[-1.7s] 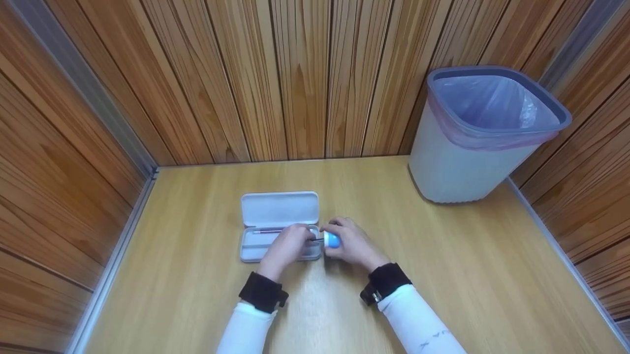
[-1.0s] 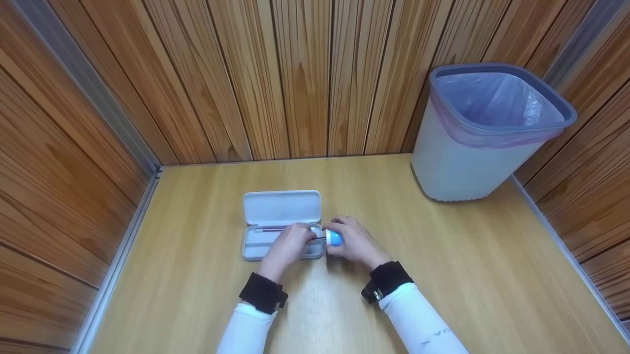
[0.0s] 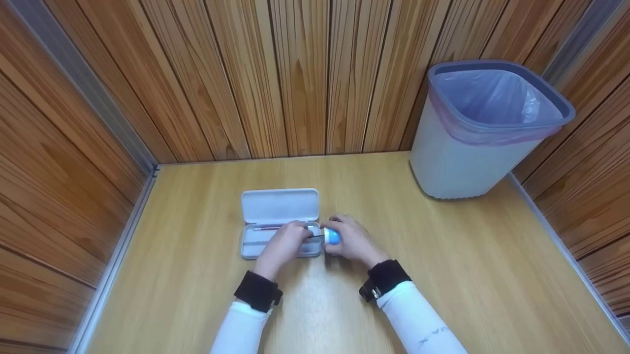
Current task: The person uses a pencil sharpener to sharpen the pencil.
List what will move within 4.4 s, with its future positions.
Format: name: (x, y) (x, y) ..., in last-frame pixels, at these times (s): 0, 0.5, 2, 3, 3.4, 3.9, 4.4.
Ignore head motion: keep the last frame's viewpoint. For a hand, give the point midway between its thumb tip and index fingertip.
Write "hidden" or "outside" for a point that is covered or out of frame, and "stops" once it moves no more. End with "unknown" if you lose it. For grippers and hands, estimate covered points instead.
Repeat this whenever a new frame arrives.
dark pencil: (311, 237) (270, 237) (281, 240) stops
red pencil: (277, 228) (277, 228) (282, 228) (284, 229) (295, 236) (305, 236) (307, 235)
left hand: (314, 239) (275, 236) (278, 230) (284, 232) (297, 236) (304, 235) (308, 235)

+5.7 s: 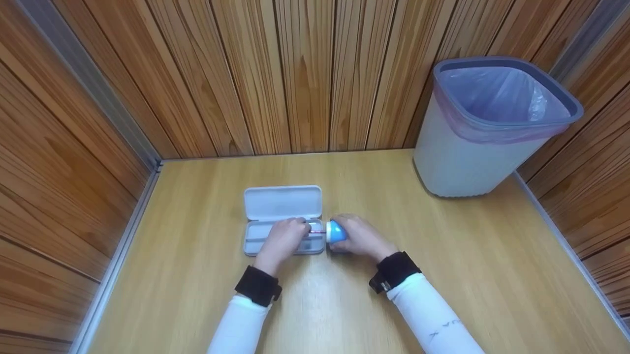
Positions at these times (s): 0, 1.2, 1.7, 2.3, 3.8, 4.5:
left hand: (310, 233) (316, 234) (321, 234) (323, 233) (345, 228) (349, 231)
right hand: (335, 235) (335, 235) (334, 234) (335, 234) (339, 227) (367, 251)

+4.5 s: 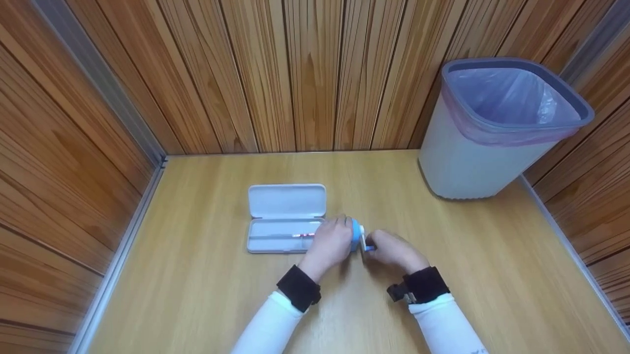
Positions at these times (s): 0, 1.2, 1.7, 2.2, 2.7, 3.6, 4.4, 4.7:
right hand: (370, 251) (372, 249) (371, 237) (370, 219) (370, 214) (369, 231) (370, 249) (370, 249)

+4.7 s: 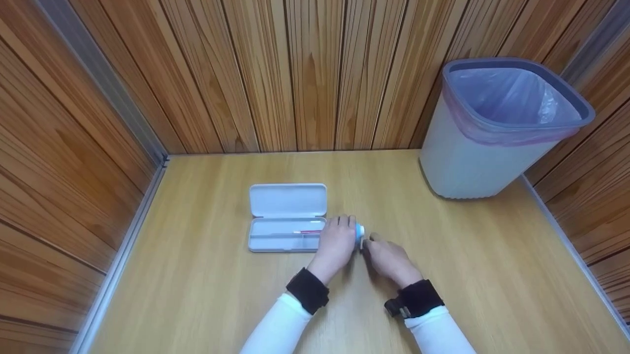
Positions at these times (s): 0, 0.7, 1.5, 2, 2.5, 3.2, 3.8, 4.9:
right hand: (371, 248) (374, 250) (372, 230) (371, 221) (369, 213) (367, 212) (367, 213) (367, 227)

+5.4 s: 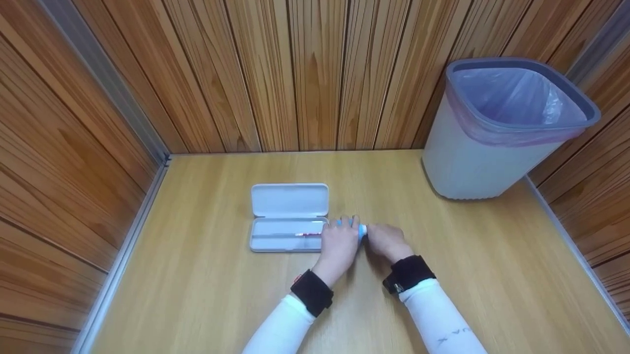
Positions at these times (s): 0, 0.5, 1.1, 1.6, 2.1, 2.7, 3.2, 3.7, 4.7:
right hand: (375, 238) (372, 247) (372, 249) (375, 252) (374, 251) (373, 248) (372, 240) (371, 223) (371, 215)

